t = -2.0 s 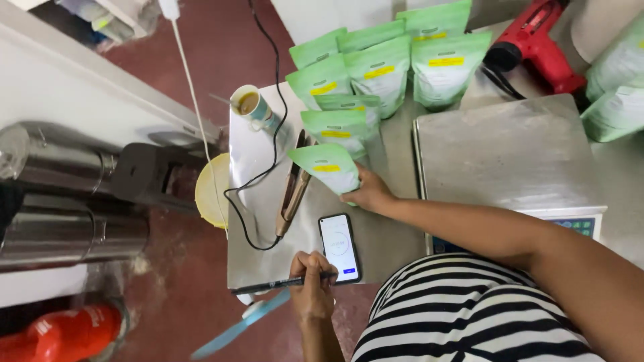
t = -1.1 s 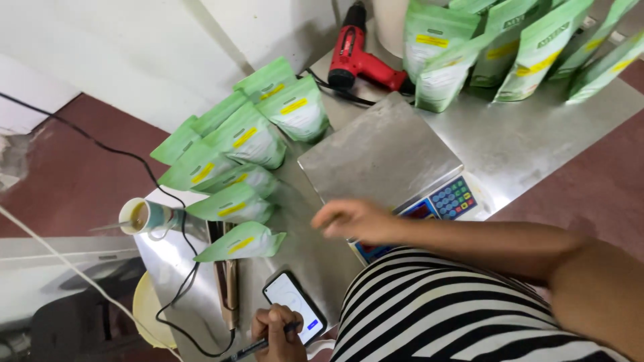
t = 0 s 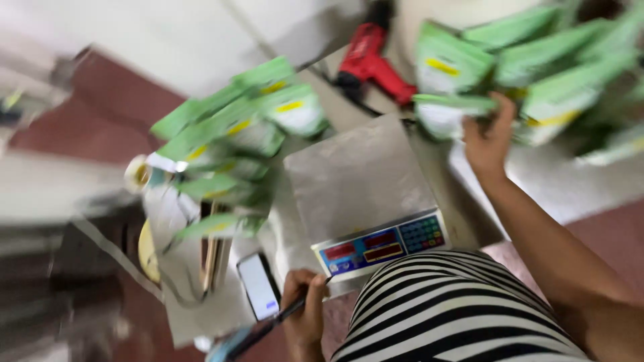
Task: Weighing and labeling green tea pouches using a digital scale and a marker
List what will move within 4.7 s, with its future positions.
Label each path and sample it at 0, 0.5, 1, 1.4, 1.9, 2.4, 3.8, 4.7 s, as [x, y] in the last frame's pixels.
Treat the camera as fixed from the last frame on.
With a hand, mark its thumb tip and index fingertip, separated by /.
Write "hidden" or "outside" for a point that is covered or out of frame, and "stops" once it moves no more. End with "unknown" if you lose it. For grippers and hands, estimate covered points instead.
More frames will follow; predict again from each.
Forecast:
green pouch with yellow label: [451, 115] [445, 116] [487, 143] [451, 213] [414, 211] [408, 211] [388, 221] [392, 220]
black marker pen: [277, 320] [323, 323] [368, 326] [383, 306] [336, 289] [282, 292] [323, 253] [324, 256]
left hand: [319, 278]/[317, 288] [352, 269]/[356, 263] [371, 255]/[375, 247] [405, 237]/[398, 230] [353, 237]/[357, 245] [296, 230]/[304, 228] [390, 231]/[373, 253] [400, 234]/[376, 248]
right hand: [464, 117]/[488, 98] [460, 116]/[455, 106] [532, 149]/[524, 128] [473, 178]/[477, 202] [437, 194]/[429, 192] [431, 276]/[403, 239] [404, 259]/[386, 237] [408, 256]/[391, 237]

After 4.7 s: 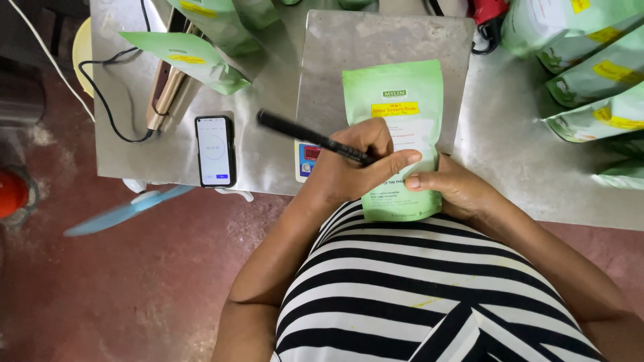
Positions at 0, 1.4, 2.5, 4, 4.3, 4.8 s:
black marker pen: [315, 139] [327, 149] [327, 151] [329, 160] [325, 156] [324, 154]
right hand: [400, 181]/[387, 155] [399, 185]/[387, 156] [396, 187]/[387, 155] [393, 192]/[382, 158] [390, 189]/[383, 156] [391, 195]/[383, 159]

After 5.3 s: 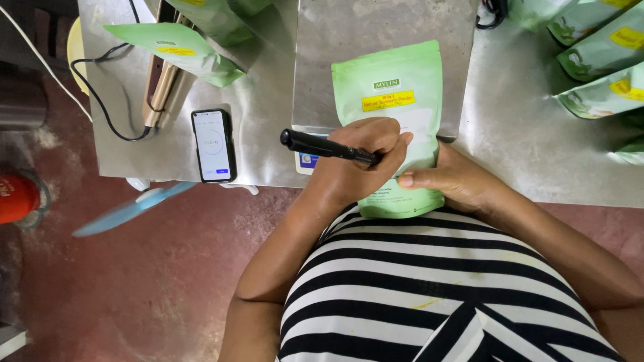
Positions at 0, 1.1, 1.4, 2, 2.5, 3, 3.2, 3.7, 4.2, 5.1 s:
black marker pen: [330, 148] [326, 151] [333, 157] [335, 161] [335, 161] [304, 158] [310, 154] [318, 156] [316, 156] [313, 150]
left hand: [410, 137]/[375, 157] [419, 140]/[377, 155] [423, 140]/[381, 156] [426, 144]/[381, 156] [427, 145]/[381, 158] [401, 142]/[366, 163] [396, 143]/[363, 163] [399, 146]/[367, 165] [400, 142]/[369, 162] [414, 141]/[372, 156]

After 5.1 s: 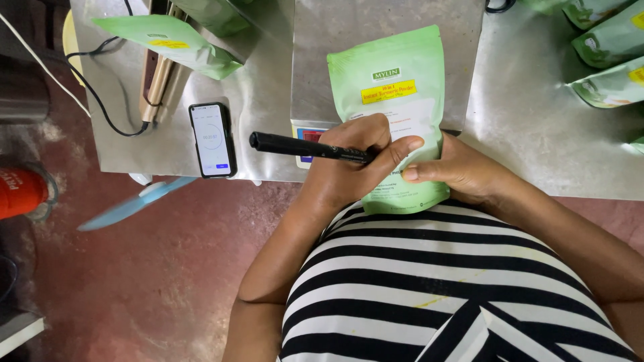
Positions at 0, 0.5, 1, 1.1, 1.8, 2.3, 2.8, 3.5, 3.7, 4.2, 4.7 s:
green pouch with yellow label: [390, 121] [390, 119] [390, 122] [391, 122] [391, 122] [392, 120] [394, 119] [391, 120] [391, 118] [329, 90] [230, 63]
black marker pen: [310, 149] [320, 157] [332, 164] [333, 165] [328, 162] [336, 166] [336, 167] [300, 142] [243, 142] [210, 198] [151, 246]
left hand: [416, 139]/[372, 154] [421, 138]/[379, 156] [414, 139]/[377, 163] [415, 141]/[377, 164] [420, 140]/[382, 160] [428, 140]/[384, 158] [431, 142]/[386, 157] [420, 140]/[385, 152] [312, 120]/[305, 142] [240, 167]/[255, 181] [171, 207]/[186, 226]
right hand: [391, 175]/[380, 137] [397, 178]/[385, 144] [394, 180]/[380, 145] [395, 181]/[382, 148] [394, 181]/[382, 152] [394, 182]/[381, 150] [392, 182]/[380, 150] [395, 185]/[382, 151] [392, 194]/[379, 147] [332, 163]/[326, 101] [236, 101]/[225, 55]

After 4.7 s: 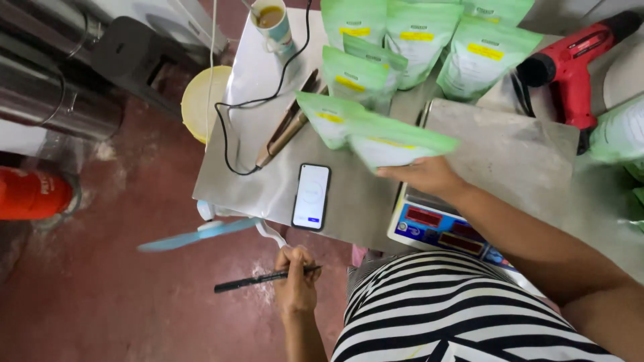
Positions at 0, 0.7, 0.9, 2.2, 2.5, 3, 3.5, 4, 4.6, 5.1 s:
green pouch with yellow label: [394, 146] [370, 109] [371, 108] [350, 117] stops
green pouch with yellow label: hidden hidden hidden outside outside outside [573, 221] [555, 221] [545, 225] [548, 225]
black marker pen: [267, 279] [248, 234] [253, 232] [482, 217] [484, 222] [514, 197] [479, 208] [483, 205] [472, 208] [472, 207]
left hand: [298, 247]/[299, 268] [285, 214]/[279, 234] [288, 213]/[281, 233] [513, 212]/[483, 225] [513, 212]/[484, 227] [557, 211]/[530, 222] [583, 246]/[535, 245] [583, 235]/[534, 240] [553, 232]/[519, 240] [551, 232]/[518, 239]
right hand: [381, 173]/[380, 139] [375, 137]/[372, 109] [376, 134]/[376, 112] outside outside outside [546, 272]/[520, 245] [537, 270]/[512, 242] [535, 271]/[505, 246] [538, 268]/[504, 247]

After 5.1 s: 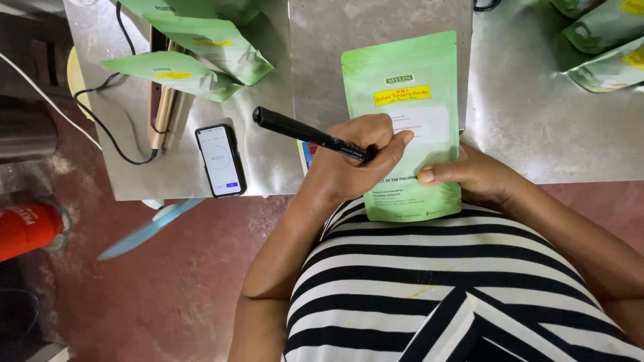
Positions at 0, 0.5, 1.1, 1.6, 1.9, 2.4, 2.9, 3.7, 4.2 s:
black marker pen: [312, 135] [321, 141] [324, 144] [322, 145] [318, 142] [316, 146] [321, 148] [325, 152] [325, 153]
left hand: [407, 134]/[371, 155] [409, 137]/[375, 158] [409, 137]/[377, 157] [408, 139]/[372, 161] [409, 139]/[374, 159] [414, 136]/[375, 157] [422, 139]/[380, 159] [428, 143]/[380, 160] [433, 148]/[383, 159]
right hand: [415, 174]/[392, 156] [417, 178]/[394, 161] [417, 178]/[399, 169] [417, 177]/[395, 162] [416, 178]/[392, 164] [415, 177]/[395, 165] [416, 177]/[396, 167] [415, 176]/[394, 162] [416, 178]/[391, 158]

